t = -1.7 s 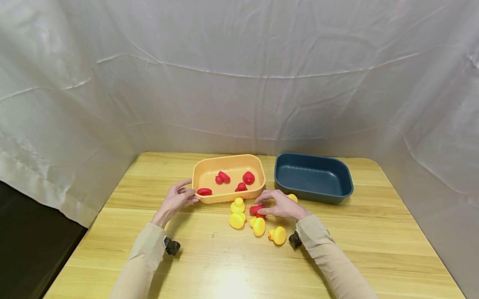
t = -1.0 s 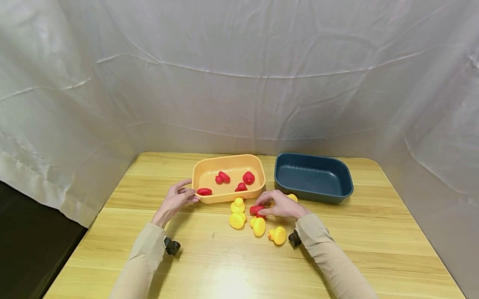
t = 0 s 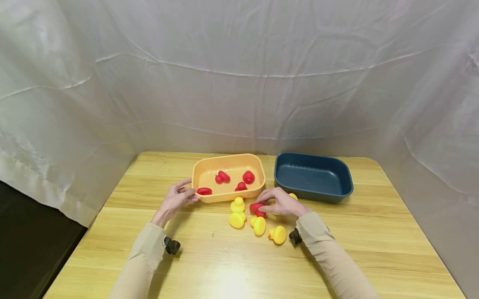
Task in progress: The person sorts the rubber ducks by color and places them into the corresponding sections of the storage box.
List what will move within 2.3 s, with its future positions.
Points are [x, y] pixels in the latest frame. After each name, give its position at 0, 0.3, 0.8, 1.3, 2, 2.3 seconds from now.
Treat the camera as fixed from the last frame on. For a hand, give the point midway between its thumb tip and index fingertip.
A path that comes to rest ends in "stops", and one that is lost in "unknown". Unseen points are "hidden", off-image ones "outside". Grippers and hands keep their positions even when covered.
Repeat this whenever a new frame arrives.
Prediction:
red rubber duck: [257, 208] [258, 207] [255, 197] [246, 188] [235, 180] [232, 180]
right hand: [258, 208] [257, 205] [254, 197] [246, 187] [234, 178] [231, 178]

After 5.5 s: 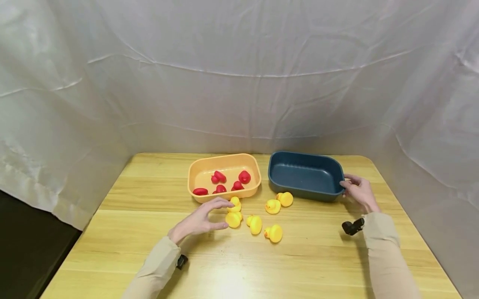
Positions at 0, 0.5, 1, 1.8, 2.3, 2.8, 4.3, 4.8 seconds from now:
yellow rubber duck: [234, 219] [234, 219] [233, 221] [232, 225] [231, 223] [232, 217] [261, 183] [272, 177]
left hand: [233, 216] [233, 220] [234, 222] [233, 224] [233, 219] [235, 213] [264, 183] [275, 175]

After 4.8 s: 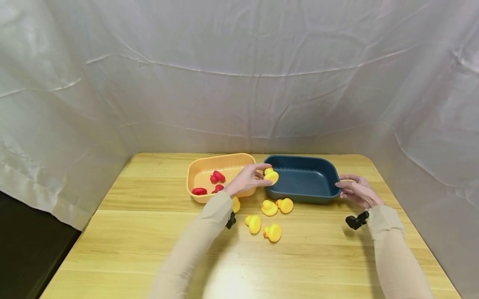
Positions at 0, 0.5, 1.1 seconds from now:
yellow rubber duck: [271, 176] [277, 175] [274, 187]

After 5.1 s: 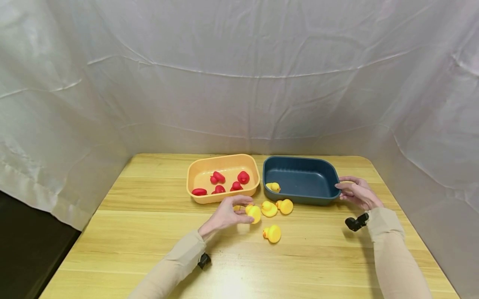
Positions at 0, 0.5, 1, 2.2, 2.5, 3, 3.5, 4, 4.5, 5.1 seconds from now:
yellow rubber duck: [254, 213] [256, 204] [266, 196] [285, 181] [287, 180] [290, 189] [315, 192] stops
left hand: [255, 210] [258, 202] [268, 194] [287, 178] [289, 177] [290, 175] [279, 196] [277, 223] [278, 228] [277, 232]

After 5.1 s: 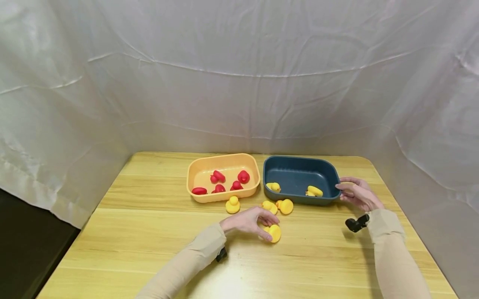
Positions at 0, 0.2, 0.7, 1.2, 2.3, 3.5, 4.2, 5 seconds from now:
yellow rubber duck: [273, 233] [273, 234] [273, 232] [272, 224] [268, 207] [273, 184] [280, 177] [280, 172]
left hand: [277, 232] [277, 233] [277, 230] [276, 223] [272, 206] [274, 180] [279, 176] [280, 170]

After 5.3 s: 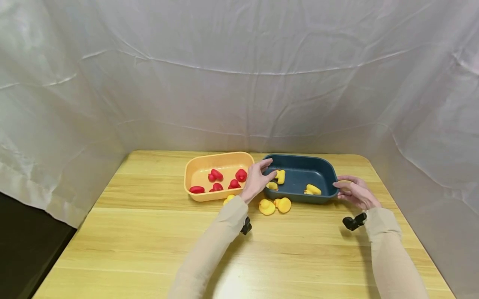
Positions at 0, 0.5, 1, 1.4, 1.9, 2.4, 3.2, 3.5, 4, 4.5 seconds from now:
yellow rubber duck: [280, 177] [297, 169] stops
yellow rubber duck: [228, 199] [228, 199] [228, 199] [228, 199] [231, 203] [232, 208] stops
left hand: [276, 166] [259, 182] [241, 199] [237, 201] [236, 202] stops

